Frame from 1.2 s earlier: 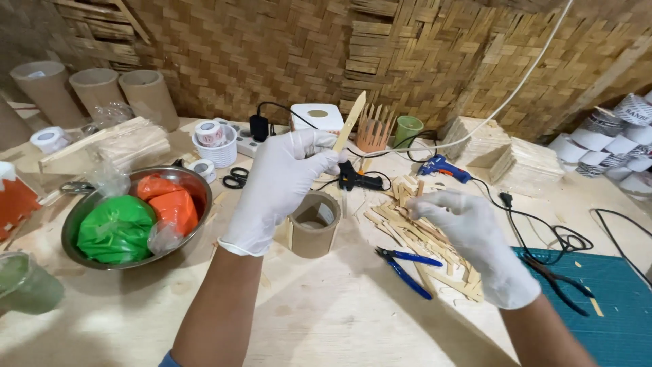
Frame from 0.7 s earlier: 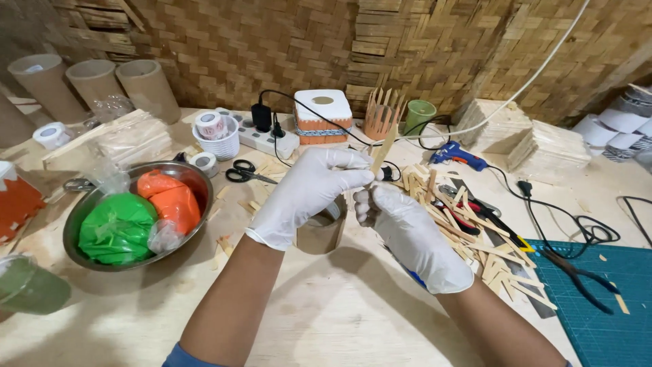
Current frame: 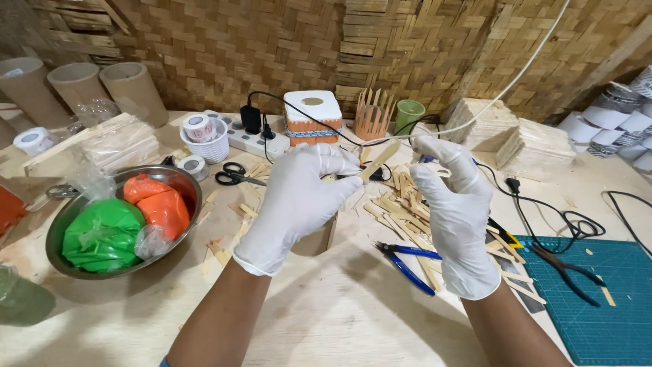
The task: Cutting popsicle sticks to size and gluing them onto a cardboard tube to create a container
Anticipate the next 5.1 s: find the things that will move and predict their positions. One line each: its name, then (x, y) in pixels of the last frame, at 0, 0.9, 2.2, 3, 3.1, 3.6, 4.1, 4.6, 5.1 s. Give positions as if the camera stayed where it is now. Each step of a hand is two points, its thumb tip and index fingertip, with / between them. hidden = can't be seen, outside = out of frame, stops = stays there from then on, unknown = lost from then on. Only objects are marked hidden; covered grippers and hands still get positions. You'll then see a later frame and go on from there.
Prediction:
pointed popsicle stick: (378, 162) (391, 170) (395, 176) (392, 164) (432, 124) (439, 140) (375, 325) (361, 318) (356, 319)
cardboard tube partly covered with sticks: (317, 236) (317, 236) (317, 236) (317, 236) (317, 236) (315, 222) (346, 313) (355, 303) (352, 304)
left hand: (356, 180)/(361, 169) (366, 188)/(369, 170) (371, 191)/(375, 185) (386, 185)/(391, 172) (353, 169)/(352, 151) (316, 245)/(310, 235) (352, 338)/(362, 307) (359, 331)/(365, 302) (355, 335)/(362, 307)
right hand: (409, 162)/(421, 135) (417, 172)/(427, 166) (433, 157)/(435, 157) (386, 184)/(375, 186) (417, 171)/(409, 171) (440, 180)/(422, 189) (406, 329)/(409, 338) (392, 322)/(394, 329) (387, 319)/(389, 324)

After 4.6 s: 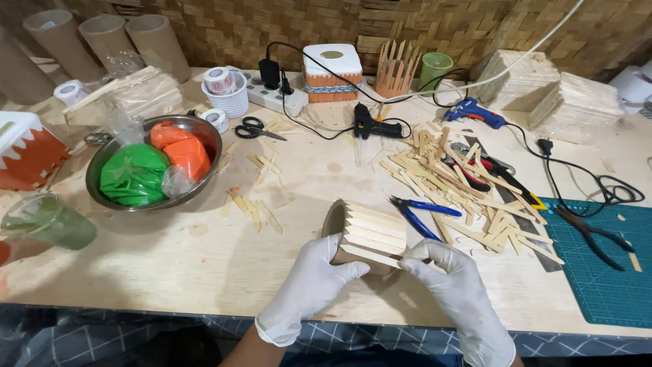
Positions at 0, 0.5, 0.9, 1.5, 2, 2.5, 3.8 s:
pointed popsicle stick: (372, 256) (367, 258) (367, 257) (365, 257) (369, 261) (370, 263) (363, 270)
left hand: (369, 266)/(376, 242) (364, 269)/(373, 246) (364, 262)/(373, 239) (359, 253)/(368, 238) (362, 256)/(373, 245) (360, 256)/(373, 242) (364, 269)/(368, 249)
right hand: (401, 261)/(404, 269) (398, 260)/(399, 265) (396, 260)/(399, 266) (393, 268)/(399, 240) (385, 268)/(385, 250) (388, 269)/(387, 255) (396, 285)/(403, 265)

